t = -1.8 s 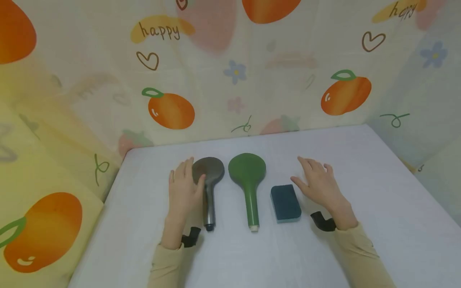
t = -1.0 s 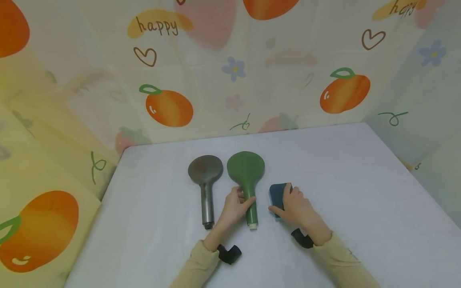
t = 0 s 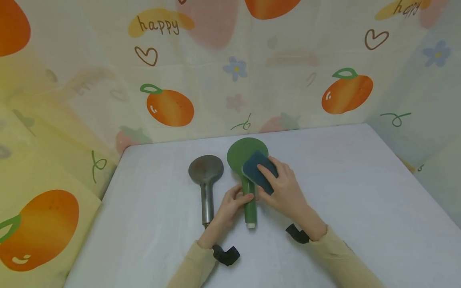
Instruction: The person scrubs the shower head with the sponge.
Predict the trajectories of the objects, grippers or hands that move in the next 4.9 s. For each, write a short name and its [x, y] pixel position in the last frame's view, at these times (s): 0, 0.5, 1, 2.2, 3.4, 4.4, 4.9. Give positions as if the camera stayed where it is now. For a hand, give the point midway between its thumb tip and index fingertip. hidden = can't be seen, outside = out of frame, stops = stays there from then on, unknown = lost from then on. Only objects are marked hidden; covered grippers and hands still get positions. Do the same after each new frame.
green shower head: [246, 172] [263, 175] [269, 153] [263, 170] [255, 146] [249, 163] [250, 162]
blue sponge: [260, 170] [264, 131] [242, 167] [279, 123] [249, 172] [273, 152] [272, 159]
left hand: [248, 189] [258, 198] [257, 195] [255, 194] [249, 187] stops
right hand: [254, 176] [256, 136] [238, 170] [268, 132] [247, 177] [266, 162] [266, 170]

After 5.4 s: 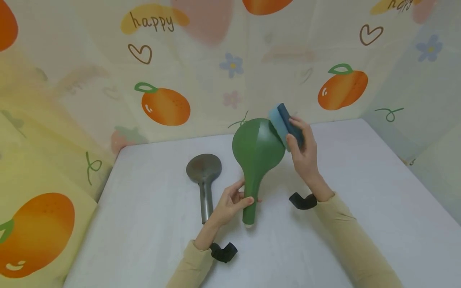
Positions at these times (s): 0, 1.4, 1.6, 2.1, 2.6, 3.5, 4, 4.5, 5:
green shower head: [255, 160] [263, 159] [267, 161] [264, 165] [268, 162] [264, 163] [259, 138] [249, 163] [251, 176]
blue sponge: [286, 127] [295, 153] [296, 151] [280, 139] [299, 132] [286, 133] [257, 165] [269, 143] [255, 150]
left hand: [251, 187] [248, 185] [247, 185] [244, 183] [245, 183] [242, 182] [238, 180] [248, 189] [257, 189]
right hand: [284, 128] [294, 145] [294, 143] [277, 142] [297, 128] [278, 137] [254, 169] [264, 152] [250, 161]

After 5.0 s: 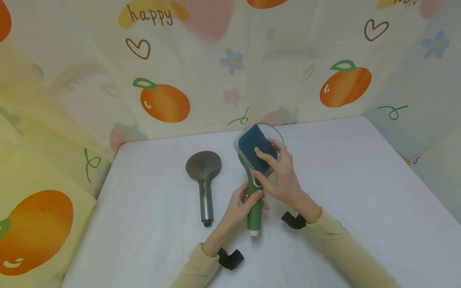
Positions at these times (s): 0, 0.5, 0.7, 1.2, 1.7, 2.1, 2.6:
green shower head: [251, 174] [255, 166] [251, 175] [256, 164] [252, 162] [255, 164] [255, 165]
blue sponge: [255, 149] [264, 143] [255, 157] [277, 129] [269, 147] [271, 139] [265, 145]
left hand: [257, 188] [254, 188] [253, 188] [250, 188] stops
right hand: [250, 160] [258, 151] [251, 165] [266, 139] [261, 156] [264, 148] [258, 151]

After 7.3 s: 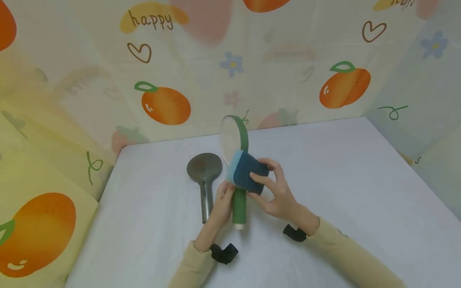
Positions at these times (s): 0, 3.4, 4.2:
green shower head: [233, 148] hidden [232, 158]
blue sponge: [248, 173] [241, 176] [239, 198]
right hand: [244, 186] [241, 188] [241, 205]

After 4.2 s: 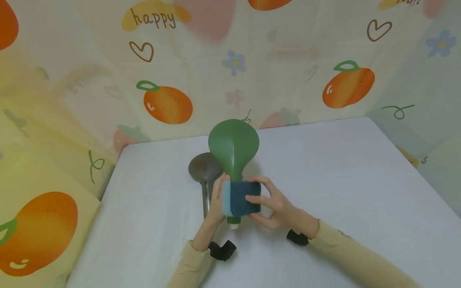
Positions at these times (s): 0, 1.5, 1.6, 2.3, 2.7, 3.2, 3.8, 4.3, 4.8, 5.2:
green shower head: [234, 158] [235, 159] [235, 159] [238, 160] [238, 161] [245, 162] [251, 170] stops
blue sponge: [241, 198] [245, 186] [244, 199] [258, 162] [249, 219] [276, 183] [277, 185] stops
left hand: [230, 175] [231, 180] [230, 180] [236, 183] [235, 179] [243, 174] [249, 179] [246, 183] [235, 176] [197, 179]
right hand: [243, 206] [246, 195] [246, 206] [255, 175] [251, 224] [271, 188] [272, 190] [270, 192] [271, 190] [269, 188]

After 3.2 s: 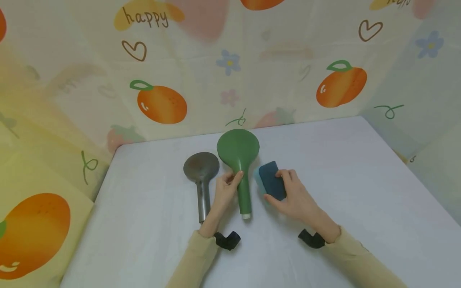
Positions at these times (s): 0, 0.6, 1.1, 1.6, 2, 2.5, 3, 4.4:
green shower head: [240, 162] [246, 169] stops
grey metallic shower head: [202, 179] [202, 179] [202, 179] [202, 179] [202, 179] [201, 180] [204, 176] [229, 144]
blue sponge: [270, 182] [271, 184] [271, 185] [270, 185] [269, 185] [269, 185] [264, 172] [215, 163]
left hand: [237, 173] [244, 178] [241, 182] [230, 175] [192, 178] [200, 193] [204, 185] [221, 183]
right hand: [265, 187] [266, 189] [265, 191] [266, 189] [264, 187] [263, 188] [258, 175] [212, 174]

